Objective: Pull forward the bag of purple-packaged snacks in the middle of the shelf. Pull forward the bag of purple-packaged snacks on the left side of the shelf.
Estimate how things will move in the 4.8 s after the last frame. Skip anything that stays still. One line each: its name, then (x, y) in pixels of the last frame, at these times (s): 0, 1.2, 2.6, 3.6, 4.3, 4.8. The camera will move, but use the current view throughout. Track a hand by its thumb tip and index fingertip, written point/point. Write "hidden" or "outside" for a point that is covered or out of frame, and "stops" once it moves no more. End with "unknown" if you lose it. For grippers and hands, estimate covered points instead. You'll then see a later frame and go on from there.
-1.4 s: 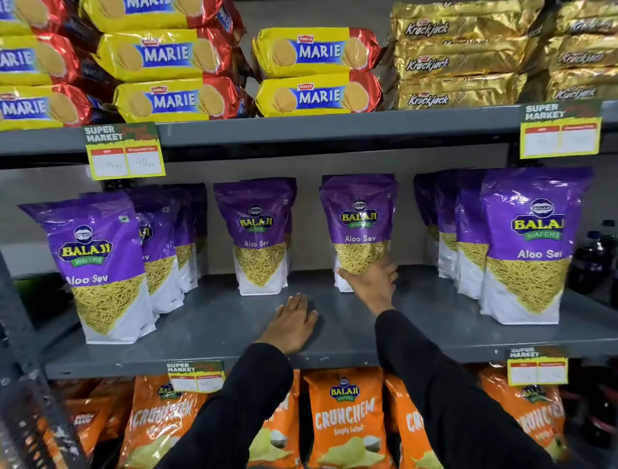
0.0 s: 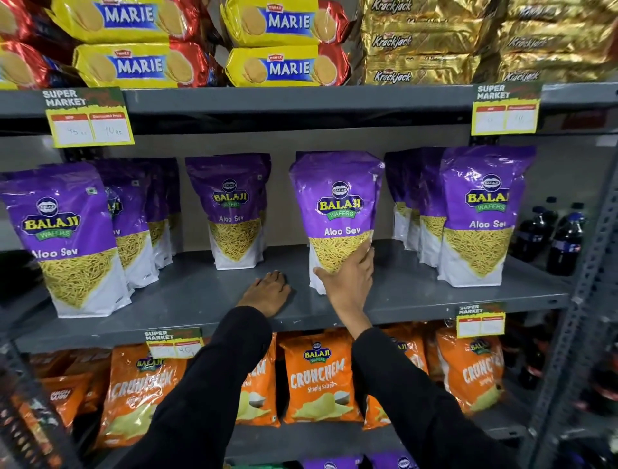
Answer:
purple Balaji Aloo Sev bag: (230, 213) (230, 213) (224, 212) (215, 224) (203, 238) (199, 240)
left hand: (287, 286)/(282, 281) (286, 285)/(283, 280) (184, 291)/(186, 278) (185, 291)/(188, 281) (184, 292)/(187, 285) (187, 294)/(189, 279)
right hand: (315, 270)/(371, 243) (316, 270)/(372, 246) (202, 245)/(261, 228) (195, 265)/(253, 240) (182, 284)/(247, 256) (176, 291)/(248, 260)

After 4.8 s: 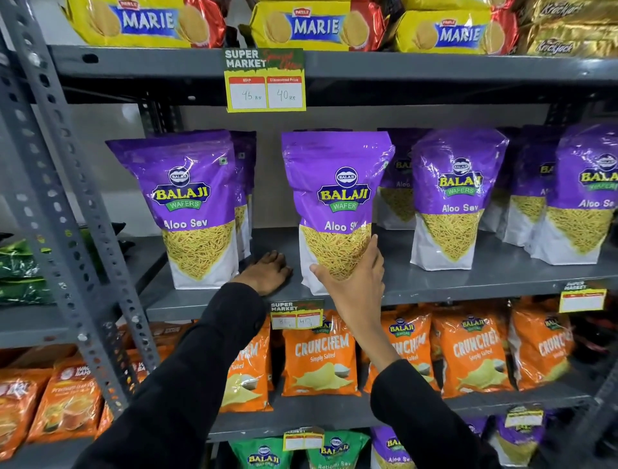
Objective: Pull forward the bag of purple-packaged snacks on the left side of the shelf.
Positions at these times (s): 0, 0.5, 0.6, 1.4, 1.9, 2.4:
purple Balaji Aloo Sev bag: (337, 213) (336, 208) (336, 207) (333, 197) (331, 206) (329, 206)
right hand: (312, 262)/(373, 234) (308, 258)/(365, 230) (307, 255)/(365, 229) (306, 244)/(364, 217) (307, 254)/(362, 227) (305, 254)/(361, 228)

